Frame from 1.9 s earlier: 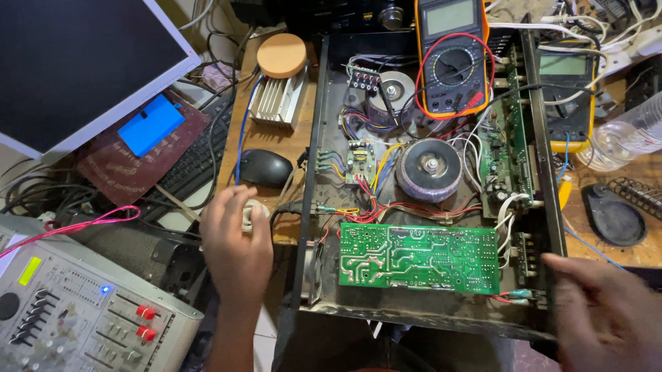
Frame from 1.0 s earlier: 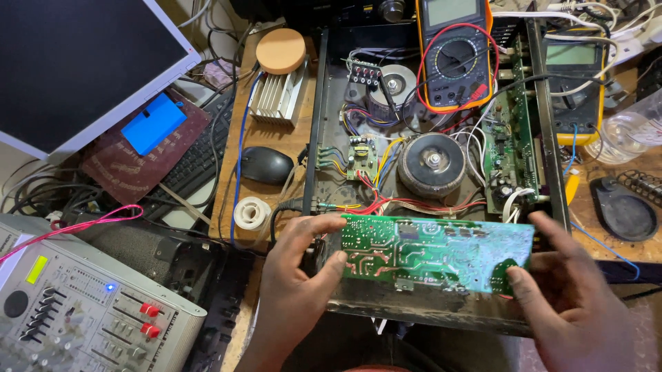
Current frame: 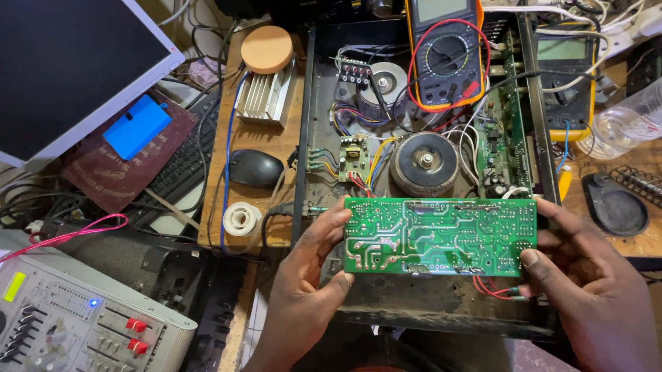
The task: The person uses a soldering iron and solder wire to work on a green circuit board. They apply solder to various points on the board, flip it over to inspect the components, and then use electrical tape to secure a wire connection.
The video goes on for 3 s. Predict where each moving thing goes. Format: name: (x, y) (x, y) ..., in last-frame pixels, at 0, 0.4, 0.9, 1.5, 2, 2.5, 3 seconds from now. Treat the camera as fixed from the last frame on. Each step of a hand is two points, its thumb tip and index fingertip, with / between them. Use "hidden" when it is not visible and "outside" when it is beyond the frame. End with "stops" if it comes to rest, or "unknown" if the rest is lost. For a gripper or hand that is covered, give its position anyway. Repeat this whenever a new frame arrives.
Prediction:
green circuit board: (440, 237) (441, 235) (444, 228) (440, 226) (435, 212) (428, 192) (418, 216)
left hand: (347, 275)/(348, 215) (358, 272)/(348, 217) (362, 265)/(352, 217) (358, 249)/(362, 218) (358, 203)/(355, 187) (380, 206)/(347, 157) (356, 248)/(349, 206)
right hand: (527, 256)/(536, 202) (535, 254)/(532, 204) (532, 254)/(521, 220) (515, 254)/(506, 231) (511, 221)/(506, 216) (514, 190)/(501, 190) (508, 234)/(496, 222)

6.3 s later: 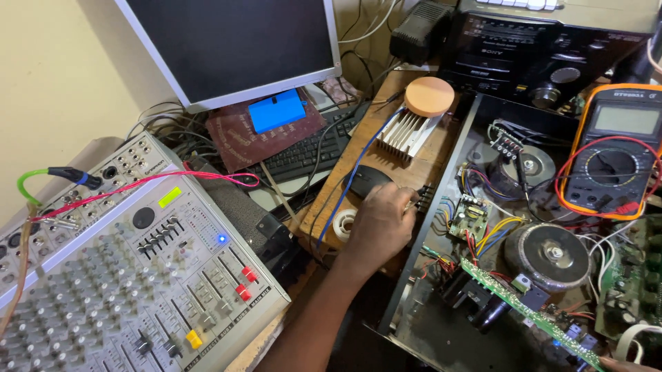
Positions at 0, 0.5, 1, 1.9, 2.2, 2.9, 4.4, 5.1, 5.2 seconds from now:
white solder wire spool: (345, 223) (345, 223) (345, 223) (354, 231) (353, 223) (393, 160) stops
beige speaker cable: (410, 206) (402, 197) (397, 214) (388, 231) (390, 228) (400, 227) (411, 183) (408, 196) (408, 196)
left hand: (412, 211)/(416, 198) (404, 197)/(408, 194) (403, 221)/(411, 205) (374, 242)/(377, 222) (358, 239)/(356, 212) (401, 175)/(405, 149) (402, 183)/(407, 181) (393, 196)/(406, 194) (398, 194)/(404, 194)

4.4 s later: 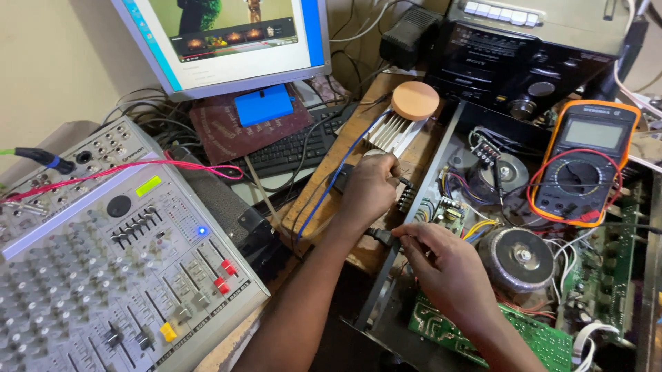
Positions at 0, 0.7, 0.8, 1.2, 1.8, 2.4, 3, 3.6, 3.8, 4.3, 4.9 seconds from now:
clear-handled tester screwdriver: hidden hidden hidden hidden hidden hidden hidden (659, 342) outside outside outside
beige speaker cable: (396, 182) (394, 194) (394, 195) (395, 200) (396, 208) hidden hidden (396, 207) stops
left hand: (388, 181)/(393, 180) (378, 193)/(391, 192) (384, 191)/(390, 192) (393, 200)/(400, 196) (403, 210)/(415, 206) (411, 259)/(419, 221) (408, 263)/(423, 229) (406, 247)/(414, 223) (373, 237)/(406, 213) (396, 238)/(409, 214) (403, 246)/(414, 223)
right hand: (404, 240)/(393, 237) (400, 244)/(389, 239) (400, 244)/(389, 238) (403, 244)/(393, 234) outside outside/(604, 371) outside/(634, 353) outside outside outside outside/(661, 368)

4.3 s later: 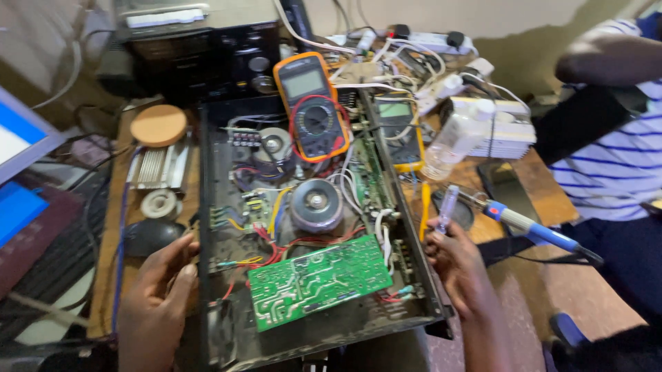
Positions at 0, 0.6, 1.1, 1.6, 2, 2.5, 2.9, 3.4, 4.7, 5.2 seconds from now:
clear-handled tester screwdriver: (446, 213) (448, 204) (382, 240) (133, 175) (143, 202) (135, 211) (134, 216) (129, 212) (122, 218) (122, 219)
beige speaker cable: (186, 236) (186, 236) (181, 244) (187, 231) (148, 316) (156, 304) (157, 309) (152, 307) stops
left hand: (189, 268)/(190, 238) (196, 271)/(194, 244) (162, 275)/(171, 216) (155, 243)/(158, 226) (166, 249)/(180, 239) (178, 249)/(187, 233) (181, 250)/(194, 236) (180, 253)/(190, 237) (174, 250)/(182, 235) (175, 248)/(182, 234)
right hand: (432, 234)/(430, 225) (435, 218)/(425, 214) (355, 247)/(341, 231) (115, 185)/(133, 192) (135, 210)/(134, 190) (133, 215)/(93, 187) (141, 221)/(94, 206) (138, 222)/(90, 202) (126, 229)/(87, 210) (127, 230)/(85, 213)

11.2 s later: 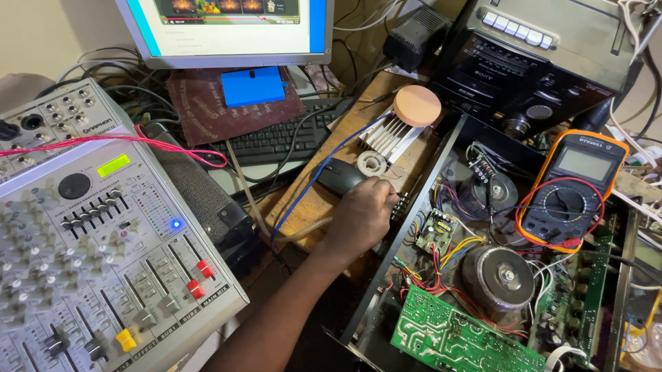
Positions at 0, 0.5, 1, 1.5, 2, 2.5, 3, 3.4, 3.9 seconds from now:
clear-handled tester screwdriver: hidden hidden hidden (392, 158) (424, 156) (424, 165) (418, 168) (374, 161) (360, 159)
beige speaker cable: (318, 223) (315, 225) (371, 212) (302, 242) (319, 246) stops
left hand: (396, 199)/(390, 201) (393, 203)/(391, 204) (362, 226)/(382, 213) (371, 232)/(378, 219) (393, 222)/(395, 218) (382, 227)/(391, 218) (383, 224)/(391, 218) (385, 216)/(385, 221) (385, 220)/(391, 216)

